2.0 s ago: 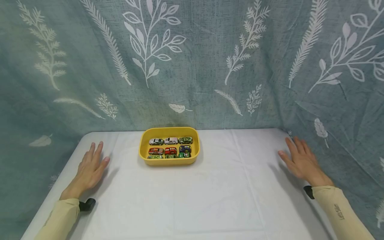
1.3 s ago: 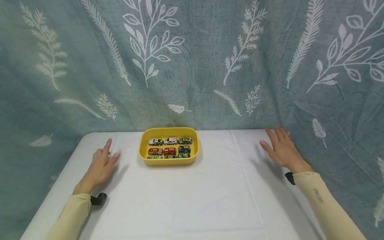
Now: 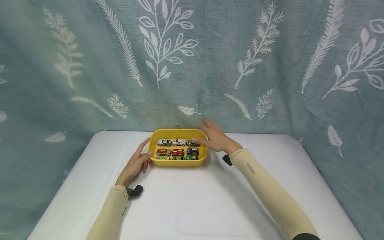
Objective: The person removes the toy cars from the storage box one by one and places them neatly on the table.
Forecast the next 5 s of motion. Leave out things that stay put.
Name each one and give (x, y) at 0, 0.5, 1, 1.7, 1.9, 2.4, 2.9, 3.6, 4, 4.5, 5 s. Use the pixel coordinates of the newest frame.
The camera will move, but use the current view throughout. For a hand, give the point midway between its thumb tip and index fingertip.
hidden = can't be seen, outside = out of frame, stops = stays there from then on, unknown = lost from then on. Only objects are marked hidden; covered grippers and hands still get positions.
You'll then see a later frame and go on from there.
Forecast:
white and green toy car: (164, 143) (164, 143) (164, 143) (164, 143) (164, 142) (165, 143) (165, 139) (184, 127) (204, 124) (220, 136) (220, 142)
right hand: (199, 132) (182, 135) (175, 138) (169, 141) (170, 142) (171, 142) (172, 138) (190, 126) (209, 125) (225, 136) (225, 141)

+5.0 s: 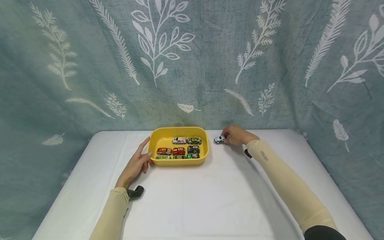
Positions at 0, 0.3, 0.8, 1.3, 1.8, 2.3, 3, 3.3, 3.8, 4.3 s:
right hand: (226, 138) (226, 138) (225, 139) (225, 140) (224, 136) (199, 128) (173, 140) (171, 144) (169, 149) (170, 148)

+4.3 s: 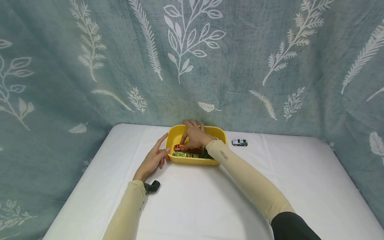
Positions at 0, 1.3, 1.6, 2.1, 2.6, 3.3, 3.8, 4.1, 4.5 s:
red and orange toy car: (180, 148) (214, 133) (229, 134) (240, 149) (242, 151) stops
right hand: (186, 146) (218, 133) (233, 136) (244, 148) (245, 150) (244, 150) (244, 149) (245, 141) (234, 132)

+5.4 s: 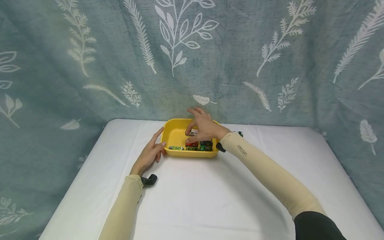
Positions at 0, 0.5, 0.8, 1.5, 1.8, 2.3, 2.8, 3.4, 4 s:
lime green and blue toy car: (176, 148) (176, 148) (176, 148) (175, 148) (176, 147) (174, 140) (188, 132) (215, 125) (239, 134)
right hand: (192, 138) (184, 143) (182, 144) (182, 145) (183, 146) (181, 139) (193, 131) (220, 125) (244, 135)

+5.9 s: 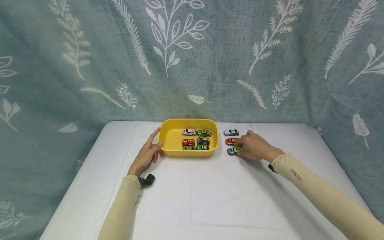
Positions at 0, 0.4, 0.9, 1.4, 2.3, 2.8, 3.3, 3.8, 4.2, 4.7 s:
right hand: (239, 150) (239, 150) (238, 150) (232, 132) (201, 127) (198, 129) (196, 128) (194, 131) (194, 132) (194, 128)

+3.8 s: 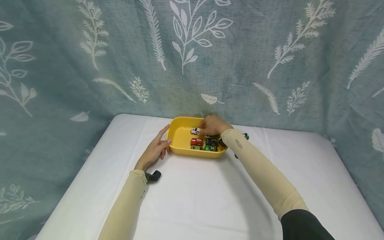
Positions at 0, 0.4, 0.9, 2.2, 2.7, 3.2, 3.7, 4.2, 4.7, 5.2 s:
white and pink toy car: (197, 131) (198, 132) (197, 128) (257, 129) (263, 138) stops
right hand: (203, 131) (203, 132) (203, 128) (259, 129) (266, 137) (266, 137) (265, 137) (265, 124) (237, 116) (211, 124)

